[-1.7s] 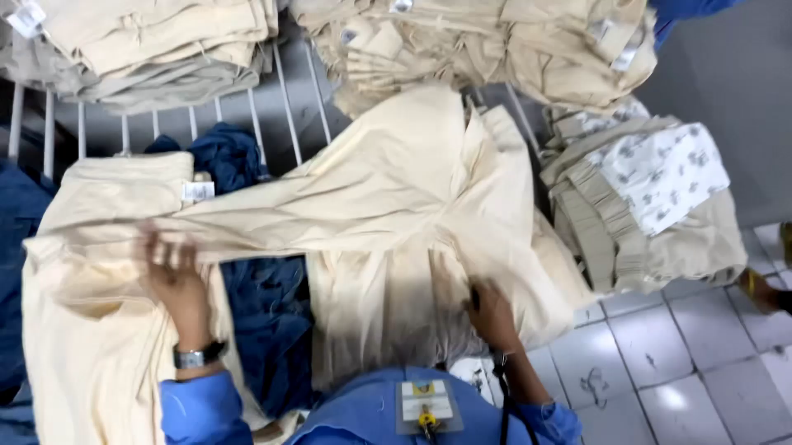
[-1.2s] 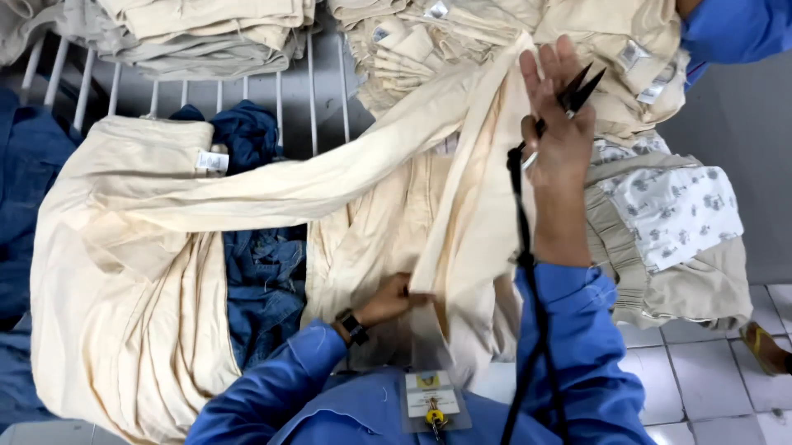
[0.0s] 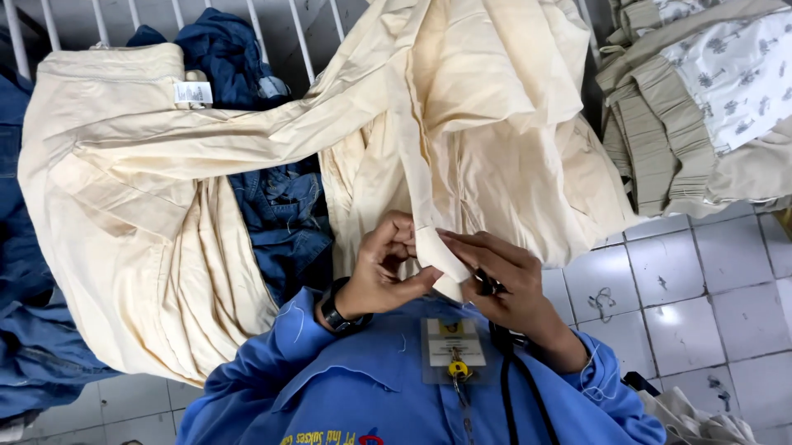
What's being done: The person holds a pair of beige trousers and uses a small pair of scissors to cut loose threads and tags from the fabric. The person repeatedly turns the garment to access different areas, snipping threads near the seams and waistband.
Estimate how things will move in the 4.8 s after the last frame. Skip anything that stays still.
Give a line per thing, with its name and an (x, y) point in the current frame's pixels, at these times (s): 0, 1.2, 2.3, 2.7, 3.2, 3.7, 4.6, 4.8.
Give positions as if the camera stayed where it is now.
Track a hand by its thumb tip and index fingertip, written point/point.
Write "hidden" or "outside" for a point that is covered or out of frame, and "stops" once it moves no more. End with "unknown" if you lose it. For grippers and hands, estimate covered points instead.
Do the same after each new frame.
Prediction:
beige trousers: (452, 87) (444, 161) (436, 140) (432, 140) (428, 141) (419, 145) (445, 136) (451, 81)
black thread snips on a cord: (486, 283) (582, 210) (599, 289) (624, 301) (540, 294) hidden hidden hidden
left hand: (441, 279)/(425, 240) (404, 257)/(371, 251) (415, 275)/(438, 289) (422, 280)/(395, 296) (441, 300)/(429, 302) (391, 265)/(394, 261) (415, 208)/(414, 167) (300, 158)/(307, 139)
right hand: (462, 272)/(443, 250) (537, 202)/(531, 213) (557, 269)/(547, 280) (582, 299)/(569, 291) (496, 297)/(492, 300) unknown

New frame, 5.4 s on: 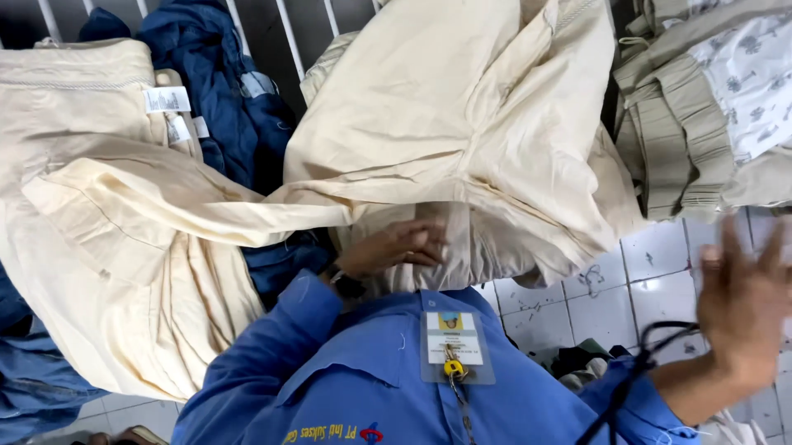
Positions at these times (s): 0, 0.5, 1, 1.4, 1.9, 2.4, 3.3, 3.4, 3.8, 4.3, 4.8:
beige trousers: (452, 130) (457, 127) (458, 133) (466, 142) (471, 138) (461, 161) (460, 159) (460, 161) (464, 156) (448, 150) (464, 155)
black thread snips on a cord: hidden (579, 183) (538, 212) (628, 201) (536, 211) (555, 207) (519, 217) (516, 219) (582, 194) (474, 247) (622, 133)
left hand: (425, 240)/(442, 237) (457, 210)/(462, 198) (445, 197)/(451, 205) (440, 206)/(448, 186) (485, 221)/(488, 218) (473, 271)/(494, 250) (469, 265)/(477, 236) (468, 267)/(475, 238) (459, 256)/(467, 240) (410, 289)/(405, 283) (371, 120)/(367, 129)

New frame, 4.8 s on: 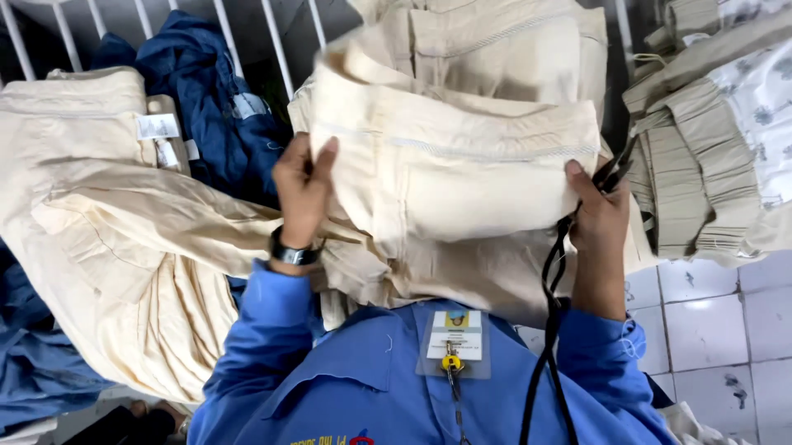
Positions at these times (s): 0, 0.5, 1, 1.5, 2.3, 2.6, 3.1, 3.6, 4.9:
beige trousers: (433, 192) (393, 197) (357, 211) (332, 237) (326, 237) (324, 240) (305, 263) (310, 261) (314, 257)
black thread snips on a cord: (609, 176) (534, 191) (493, 241) (433, 293) (434, 307) (453, 290) (426, 329) (420, 327) (402, 291)
left hand: (337, 154)/(333, 163) (385, 171)/(342, 144) (382, 250)/(384, 236) (393, 323)/(389, 312) (398, 341)/(381, 334) (391, 344)/(372, 343) (376, 362)/(387, 342) (387, 352)/(391, 335) (353, 352)/(348, 342)
right hand: (559, 167)/(566, 160) (503, 193)/(514, 192) (478, 250)/(481, 210) (436, 307)/(442, 284) (437, 316)/(449, 293) (443, 307)/(464, 277) (431, 331)/(449, 319) (426, 331)/(439, 311) (417, 295)/(421, 275)

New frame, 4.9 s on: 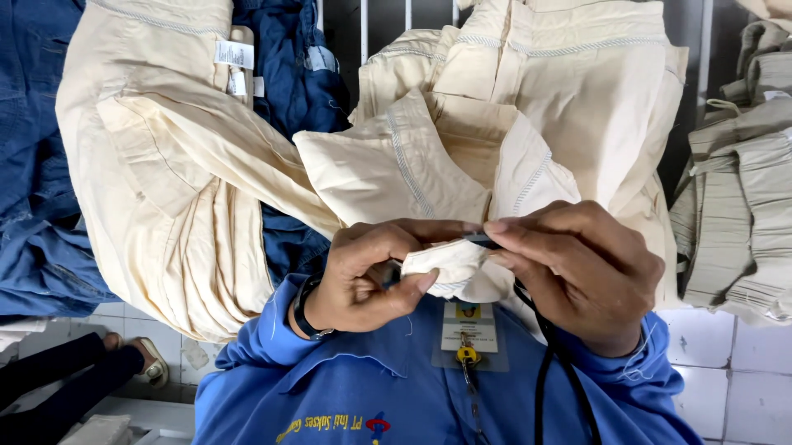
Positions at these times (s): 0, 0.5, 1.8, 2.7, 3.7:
beige trousers: (415, 185) (404, 221) (405, 156) (378, 156) (421, 193)
black thread snips on a cord: (485, 241) (512, 158) (586, 149) (416, 229) (429, 239)
left hand: (433, 283)/(425, 276) (275, 282)/(283, 274) (261, 225)/(348, 191) (332, 239)/(378, 219) (341, 264)/(367, 265)
right hand: (500, 248)/(510, 228) (464, 178)/(478, 182) (575, 168)/(570, 127) (382, 243)/(376, 238) (425, 254)/(430, 225)

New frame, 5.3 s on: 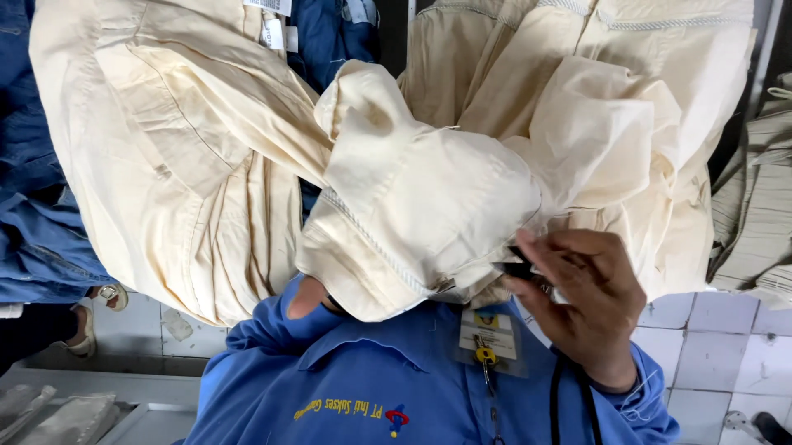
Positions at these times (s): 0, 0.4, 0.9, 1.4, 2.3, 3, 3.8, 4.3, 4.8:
beige trousers: (445, 185) (445, 186) (447, 172) (452, 170) (438, 190) (469, 159) (474, 169) (466, 178) (466, 176)
black thread snips on a cord: (522, 265) (520, 282) (558, 288) (498, 266) (499, 253) (610, 257) (605, 275) (648, 261) (511, 290)
left hand: (325, 170)/(303, 284) (363, 310)/(362, 336) (451, 304)/(472, 266) (393, 231)/(430, 218) (392, 241)/(419, 214) (390, 215)/(440, 182) (426, 233)/(444, 218) (428, 271)/(442, 222) (458, 296)/(469, 256)
right hand: (513, 280)/(535, 239) (463, 314)/(485, 254) (501, 279)/(507, 277) (467, 254)/(474, 231) (489, 273)/(515, 238) (581, 228)/(572, 225) (590, 243)/(567, 224) (595, 285)/(625, 201) (467, 281)/(488, 254)

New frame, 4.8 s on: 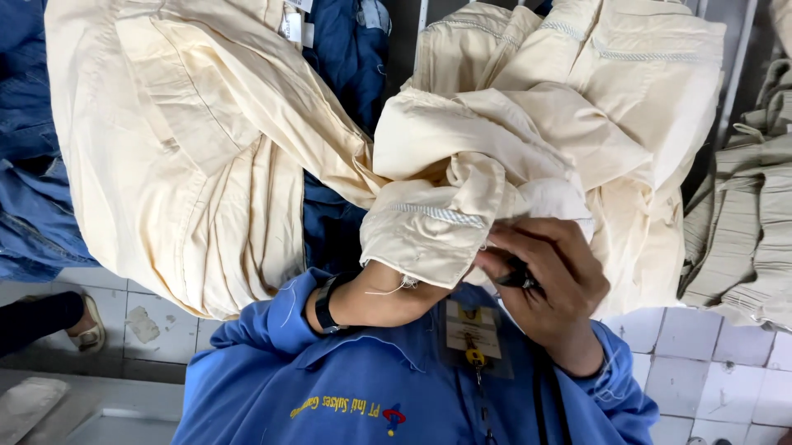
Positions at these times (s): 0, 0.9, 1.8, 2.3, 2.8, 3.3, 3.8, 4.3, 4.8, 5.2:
beige trousers: (476, 173) (480, 168) (465, 174) (471, 171) (486, 170) (495, 169) (496, 169) (491, 169) stops
black thread snips on a cord: (517, 276) (507, 256) (713, 232) (533, 279) (592, 246) (583, 301) (533, 269) (590, 293) (575, 280) (585, 287)
left hand: (458, 290)/(471, 252) (465, 256)/(475, 234) (442, 257)/(452, 222) (436, 255)/(458, 246) (483, 290)/(481, 270) (487, 242)/(473, 258) (483, 242)/(455, 261) (484, 239)/(443, 260) (484, 237)/(475, 258) (485, 245)/(452, 273)
right hand: (476, 266)/(498, 242) (503, 278)/(517, 250) (745, 191)/(708, 212) (497, 281)/(517, 253) (549, 230)/(543, 250) (515, 283)/(534, 258) (517, 285)/(540, 254) (508, 294)/(549, 255) (524, 254)/(545, 250) (534, 277)/(536, 273)

